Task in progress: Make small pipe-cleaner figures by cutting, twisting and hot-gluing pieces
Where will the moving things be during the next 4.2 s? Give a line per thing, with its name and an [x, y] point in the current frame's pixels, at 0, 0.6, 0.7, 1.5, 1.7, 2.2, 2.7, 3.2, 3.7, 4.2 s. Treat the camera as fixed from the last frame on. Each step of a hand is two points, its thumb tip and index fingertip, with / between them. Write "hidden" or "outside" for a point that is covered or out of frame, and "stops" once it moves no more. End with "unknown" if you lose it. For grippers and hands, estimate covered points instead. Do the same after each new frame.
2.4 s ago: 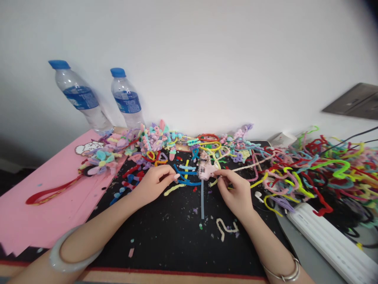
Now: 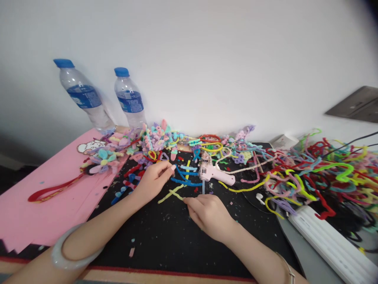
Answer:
short pale yellow pipe cleaner: [182, 199] [192, 196] [195, 194] [197, 196] [190, 205] [201, 212] [204, 217] [208, 210] [206, 214] [210, 215]
left hand: [175, 167]/[170, 177] [171, 164]/[176, 173] [173, 167]/[177, 176] [181, 179]/[166, 223] [188, 189]/[170, 236] [192, 193]/[179, 232] [194, 193]/[180, 231] [191, 191]/[178, 230] [195, 192]/[182, 232] [194, 193]/[183, 233]
right hand: [190, 206]/[184, 204] [196, 200]/[190, 197] [198, 198]/[191, 195] [198, 195]/[195, 197] [196, 206]/[190, 202] [198, 207]/[191, 205] [197, 208]/[193, 212] [199, 202]/[190, 200] [198, 205]/[193, 210] [199, 203]/[196, 208]

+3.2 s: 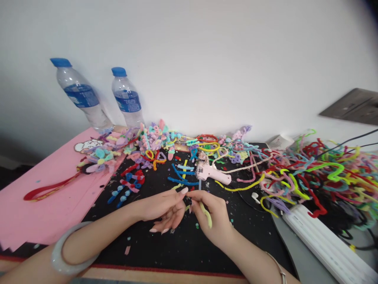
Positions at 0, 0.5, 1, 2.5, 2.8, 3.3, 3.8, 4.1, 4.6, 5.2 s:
short pale yellow pipe cleaner: [203, 208] [201, 212] [205, 213] [202, 196] [201, 201] [200, 203] [201, 203] [192, 205] [182, 184] [185, 189]
left hand: [187, 190]/[174, 228] [190, 191]/[178, 230] [189, 192]/[178, 230] [179, 177]/[169, 191] [186, 194]/[175, 199] [172, 170]/[171, 180] [163, 158]/[165, 156] [179, 179]/[185, 172] [182, 176]/[177, 183] [185, 189]/[185, 197]
right hand: [195, 201]/[186, 199] [193, 203]/[189, 208] [194, 201]/[191, 206] [192, 191]/[188, 200] [193, 192]/[184, 200] [196, 189]/[184, 193] [197, 189]/[186, 189] [191, 205]/[182, 196] [193, 197]/[190, 187] [195, 189]/[199, 195]

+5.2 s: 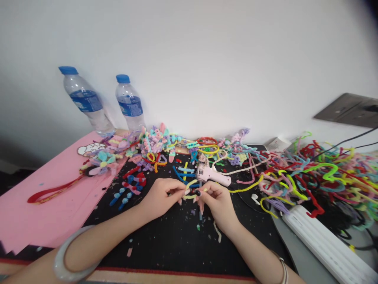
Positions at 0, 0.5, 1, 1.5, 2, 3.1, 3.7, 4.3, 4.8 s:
short pale yellow pipe cleaner: [186, 191] [185, 190] [161, 162] [159, 160] stops
left hand: [186, 190]/[186, 198] [185, 188]/[185, 195] [162, 159]/[167, 156] [153, 161]/[156, 153] [140, 163]/[135, 168] [304, 188]/[294, 178] [295, 192]/[277, 179] [318, 193]/[309, 164] [308, 196]/[302, 171]
right hand: [196, 190]/[200, 196] [195, 192]/[199, 197] [217, 182]/[211, 180] [249, 199]/[242, 197] [352, 190]/[336, 183] unknown

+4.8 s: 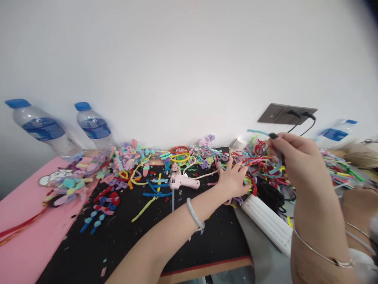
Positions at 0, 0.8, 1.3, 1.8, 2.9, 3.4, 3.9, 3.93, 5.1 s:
light blue pipe cleaner: [273, 142] [175, 184] [163, 186] [160, 205] [162, 213] [162, 210] [156, 210] [156, 210] [158, 195]
left hand: [252, 186]/[249, 167] [169, 173]/[170, 183] [156, 180]/[154, 191] [158, 191]/[159, 200] [166, 202]/[166, 204] [163, 200]/[167, 204] [163, 198]/[162, 208] [163, 198]/[162, 208] [157, 188]/[161, 193]
right hand: [267, 139]/[270, 151] [172, 181]/[175, 190] [169, 189]/[165, 189] [166, 192]/[170, 194] [165, 196]/[169, 197] [165, 195]/[170, 197] [167, 194]/[168, 203] [168, 195]/[167, 202] [164, 200]/[167, 193]

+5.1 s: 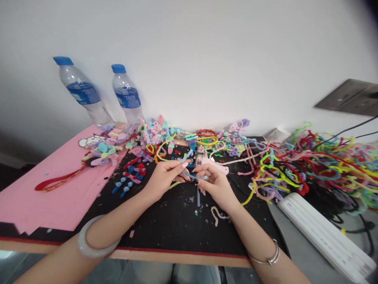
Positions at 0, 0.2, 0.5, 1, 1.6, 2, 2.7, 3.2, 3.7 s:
light blue pipe cleaner: [188, 173] [188, 173] [195, 176] [194, 178] [196, 181] [199, 180] [208, 178] [206, 184] [208, 185]
left hand: [188, 165]/[190, 172] [192, 172]/[194, 178] [191, 176]/[193, 186] [190, 176]/[191, 186] [192, 182]/[198, 183] [194, 187]/[199, 174] [196, 185]/[195, 195] [199, 187]/[191, 203] [202, 193]/[194, 205]
right hand: [196, 178]/[197, 172] [199, 175]/[201, 176] [201, 172]/[202, 175] [200, 173]/[198, 173] [201, 170]/[203, 178] [201, 172]/[202, 178] [206, 173]/[203, 180] [196, 179]/[200, 184] [197, 181]/[201, 187]

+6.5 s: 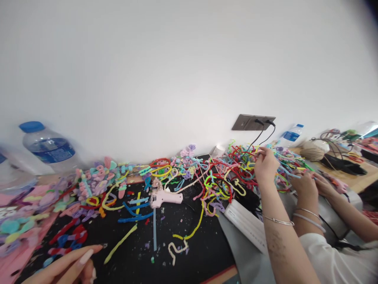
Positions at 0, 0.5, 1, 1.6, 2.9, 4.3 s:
long pale yellow pipe cleaner: [254, 155] [258, 160] [183, 174] [130, 240] [133, 249] [141, 272]
right hand: [263, 156]/[260, 149] [258, 162]/[258, 160] [192, 191]/[184, 191] [153, 259]/[148, 273] [175, 222]/[179, 226] [175, 232]/[162, 257]

